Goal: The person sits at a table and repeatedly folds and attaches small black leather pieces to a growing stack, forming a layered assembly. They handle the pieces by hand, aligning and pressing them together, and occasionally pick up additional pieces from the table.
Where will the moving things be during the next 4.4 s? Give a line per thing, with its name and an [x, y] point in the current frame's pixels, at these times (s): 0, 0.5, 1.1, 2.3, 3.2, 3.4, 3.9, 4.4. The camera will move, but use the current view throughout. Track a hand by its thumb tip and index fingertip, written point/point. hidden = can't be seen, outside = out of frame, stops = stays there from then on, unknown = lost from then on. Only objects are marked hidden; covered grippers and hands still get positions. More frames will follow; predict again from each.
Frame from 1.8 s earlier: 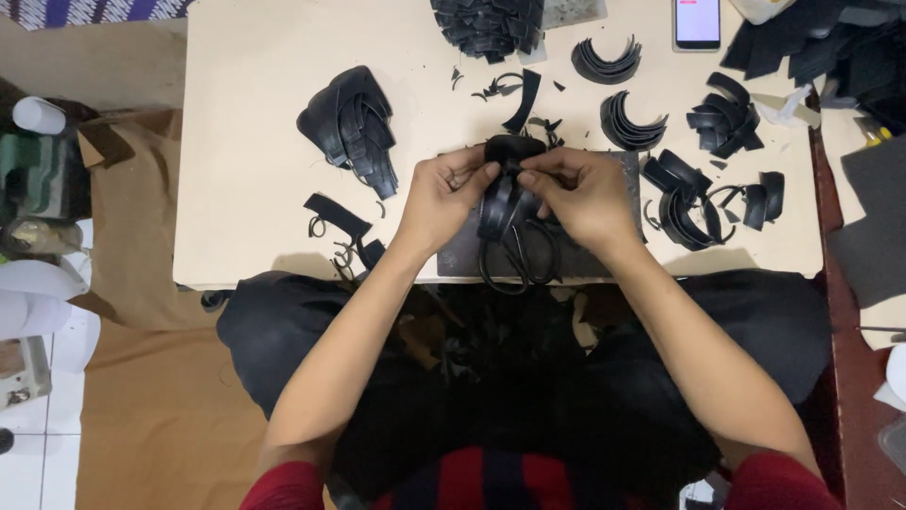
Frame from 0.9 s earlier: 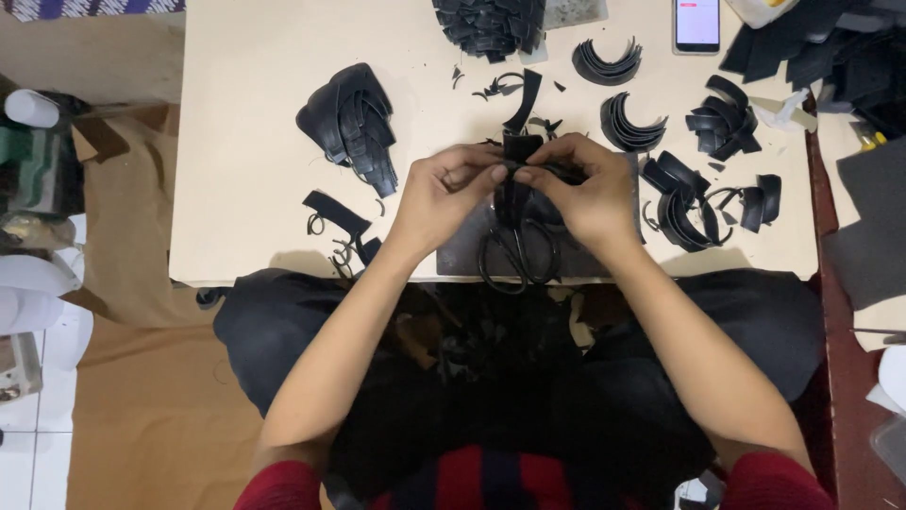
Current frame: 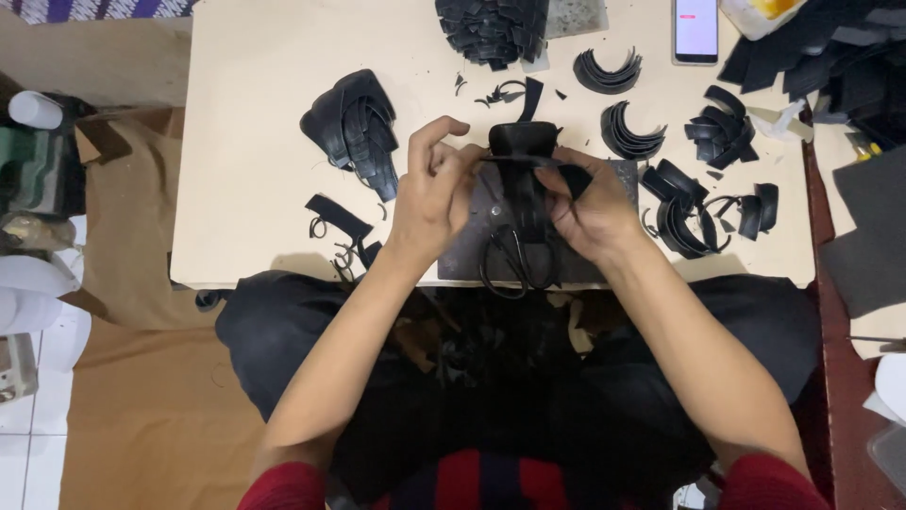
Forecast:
black leather sandal upper assembly: [524, 167] [509, 167] [506, 162] [498, 162] [502, 176] [502, 176] [508, 173] [517, 167]
left hand: [467, 162]/[480, 154] [487, 152]/[481, 168] [493, 160]/[485, 161] [485, 163]/[472, 175] [503, 172]/[488, 157] [511, 176]/[495, 149] [518, 175]/[495, 147] [502, 168]/[497, 154]
right hand: [533, 167]/[544, 164] [523, 165]/[541, 156] [542, 137]/[522, 154] [516, 172]/[527, 150] [523, 157]/[536, 173] [526, 157]/[540, 171] [513, 164]/[538, 127] [525, 151]/[542, 132]

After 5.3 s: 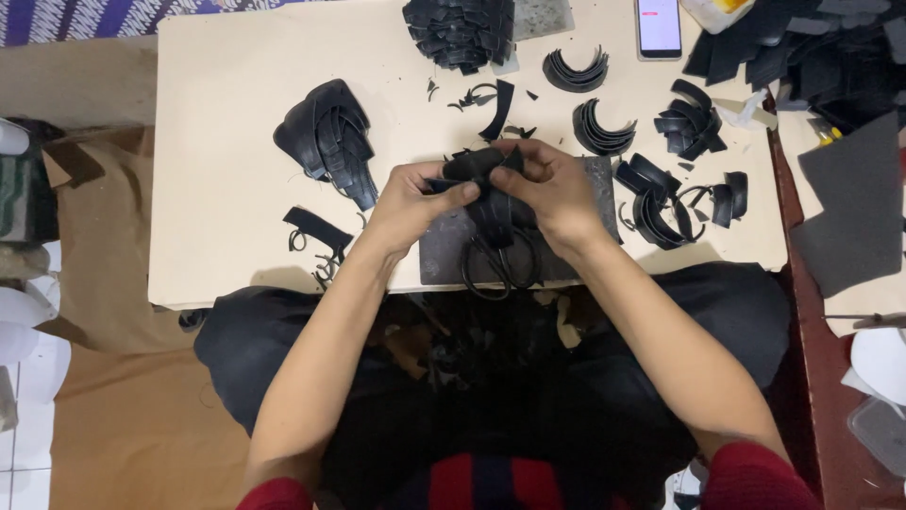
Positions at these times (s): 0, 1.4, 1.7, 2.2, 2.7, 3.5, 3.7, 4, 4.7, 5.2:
black leather sandal upper assembly: [481, 178] [434, 144] [449, 140] [385, 116] [400, 122] [434, 143] [453, 156] [491, 165] [473, 156] [475, 153]
curved black leather strip: hidden hidden hidden hidden hidden hidden [631, 207] [594, 179] [517, 204] [549, 155]
left hand: [487, 186]/[475, 182] [451, 161]/[452, 146] [451, 171]/[455, 152] [391, 134]/[399, 119] [406, 143]/[370, 166] [433, 165]/[425, 170] [462, 169]/[450, 171] [487, 186]/[477, 186] [483, 177]/[479, 166] [472, 183]/[472, 176]
right hand: [487, 168]/[496, 146] [532, 213]/[549, 186] [531, 205]/[551, 187] [562, 169]/[568, 167] [638, 175]/[641, 173] [626, 223]/[630, 213] [633, 221]/[636, 208] [597, 210]/[600, 185] [518, 170]/[505, 185] [559, 153]/[551, 151]

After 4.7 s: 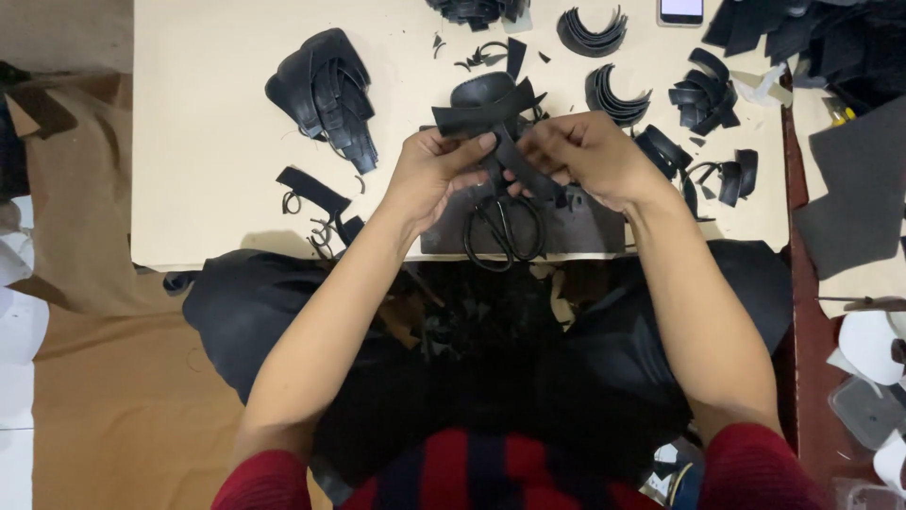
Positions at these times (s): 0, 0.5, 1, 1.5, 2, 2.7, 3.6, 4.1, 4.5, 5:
curved black leather strip: [529, 170] [567, 118] [521, 154] [514, 151] [517, 155] [534, 143] [522, 152] [524, 154] [527, 152] [536, 153]
left hand: [496, 139]/[491, 128] [485, 145]/[485, 137] [496, 139]/[490, 132] [483, 150]/[473, 138] [486, 152]/[479, 146] [490, 148]/[486, 134] [474, 142]/[472, 140] [481, 139]/[483, 122] [491, 145]/[489, 129] [495, 149]/[493, 155]
right hand: [533, 132]/[518, 149] [578, 116]/[570, 113] [497, 142]/[504, 122] [491, 148]/[493, 140] [492, 151]/[493, 139] [506, 131]/[520, 119] [495, 136]/[497, 136] [496, 145]/[497, 135] [501, 146]/[501, 135] [513, 139]/[512, 134]

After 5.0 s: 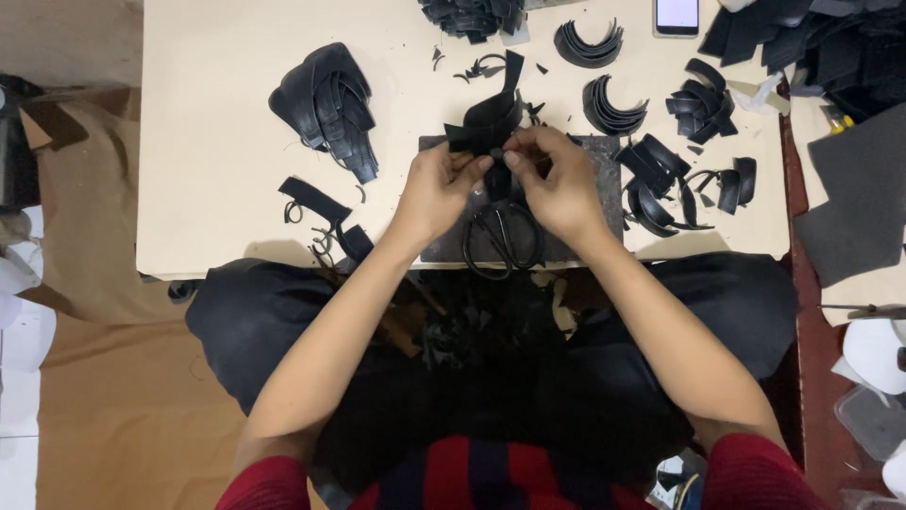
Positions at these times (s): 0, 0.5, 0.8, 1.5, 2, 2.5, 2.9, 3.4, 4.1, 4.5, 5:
black leather sandal upper assembly: [487, 133] [484, 134] [488, 130] [488, 136] [493, 133] [486, 127] [499, 129] [492, 114] [495, 107] [489, 114] [502, 107]
curved black leather strip: [532, 163] [528, 164] [528, 161] [532, 166] [532, 164] [526, 165] [530, 160] [532, 140] [528, 133] [525, 139] [535, 138]
left hand: [492, 160]/[490, 165] [488, 159]/[490, 168] [482, 156]/[482, 152] [488, 167]/[491, 158] [489, 161]/[488, 154] [480, 152]/[453, 129] [496, 157]/[493, 147] [480, 146]/[488, 138] [472, 139]/[474, 137] [475, 147]/[474, 143] [486, 147]/[485, 141]
right hand: [509, 149]/[508, 145] [498, 154]/[505, 148] [504, 149]/[502, 148] [501, 164]/[513, 147] [506, 156]/[509, 154] [493, 152]/[505, 142] [500, 155]/[507, 145] [583, 102]/[518, 142] [513, 138]/[510, 130] [507, 139]/[511, 137] [516, 152]/[506, 141]

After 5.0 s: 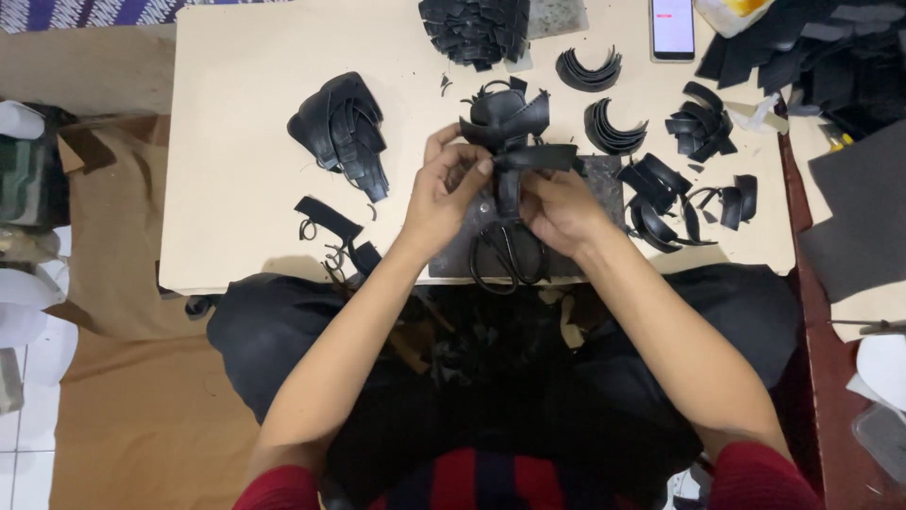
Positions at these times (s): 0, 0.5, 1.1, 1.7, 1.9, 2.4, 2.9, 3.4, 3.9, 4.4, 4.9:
black leather sandal upper assembly: [504, 129] [518, 135] [482, 135] [489, 130] [492, 129] [498, 124] [483, 138] [488, 134] [492, 133] [484, 138] [489, 145]
curved black leather strip: [537, 157] [538, 170] [503, 170] [520, 152] [519, 147] [513, 146] [500, 161] [497, 159] [509, 154] [500, 158] [497, 168]
left hand: [489, 166]/[489, 160] [481, 162]/[482, 153] [462, 149]/[467, 155] [485, 154]/[482, 162] [480, 153]/[480, 167] [475, 150]/[474, 161] [495, 163]/[475, 159] [489, 160]/[470, 155] [485, 155]/[469, 140] [481, 171]/[470, 158] [495, 172]/[488, 163]
right hand: [519, 171]/[510, 160] [512, 166]/[499, 155] [504, 163]/[509, 171] [512, 155]/[508, 154] [519, 153]/[511, 155] [525, 150]/[518, 143] [509, 159]/[514, 156] [517, 147]/[526, 159] [522, 158]/[540, 159] [502, 182]/[521, 148] [493, 175]/[502, 165]

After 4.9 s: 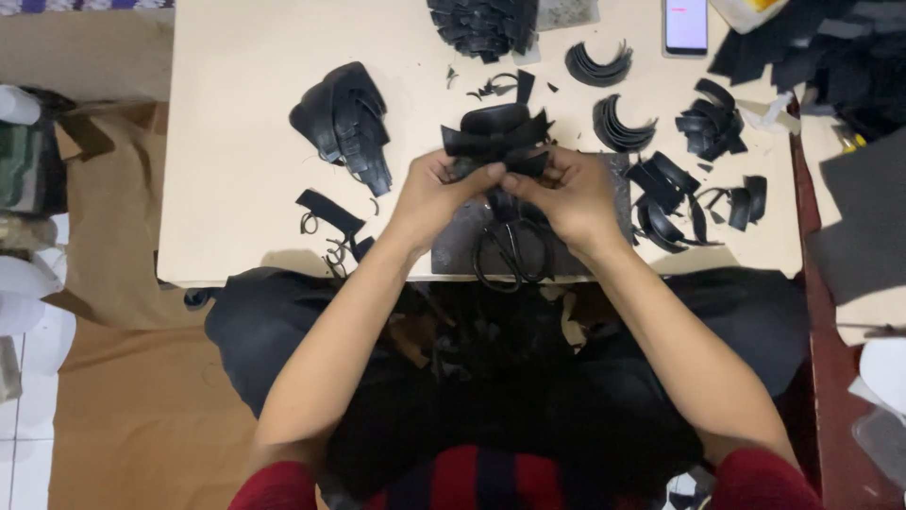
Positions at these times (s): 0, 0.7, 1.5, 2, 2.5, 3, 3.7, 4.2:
black leather sandal upper assembly: [497, 142] [513, 167] [515, 168] [525, 166] [517, 176] [514, 188] [519, 176] [512, 107]
curved black leather strip: [504, 166] [519, 189] [513, 196] [531, 188] [523, 205] [514, 214] [534, 193] [526, 121]
short black leather strip: hidden hidden hidden hidden hidden hidden [715, 113] [661, 88]
left hand: [502, 170]/[495, 160] [522, 186]/[513, 166] [494, 170]/[494, 175] [513, 197]/[508, 184] [530, 198]/[520, 178] [521, 180]/[512, 179] [511, 181]/[506, 168] [521, 129]/[507, 107]
right hand: [500, 173]/[509, 162] [527, 181]/[527, 180] [530, 186]/[541, 197] [529, 188]/[545, 172] [547, 173]/[560, 169] [529, 181]/[538, 164] [715, 114]/[743, 111] [666, 80]/[678, 77]

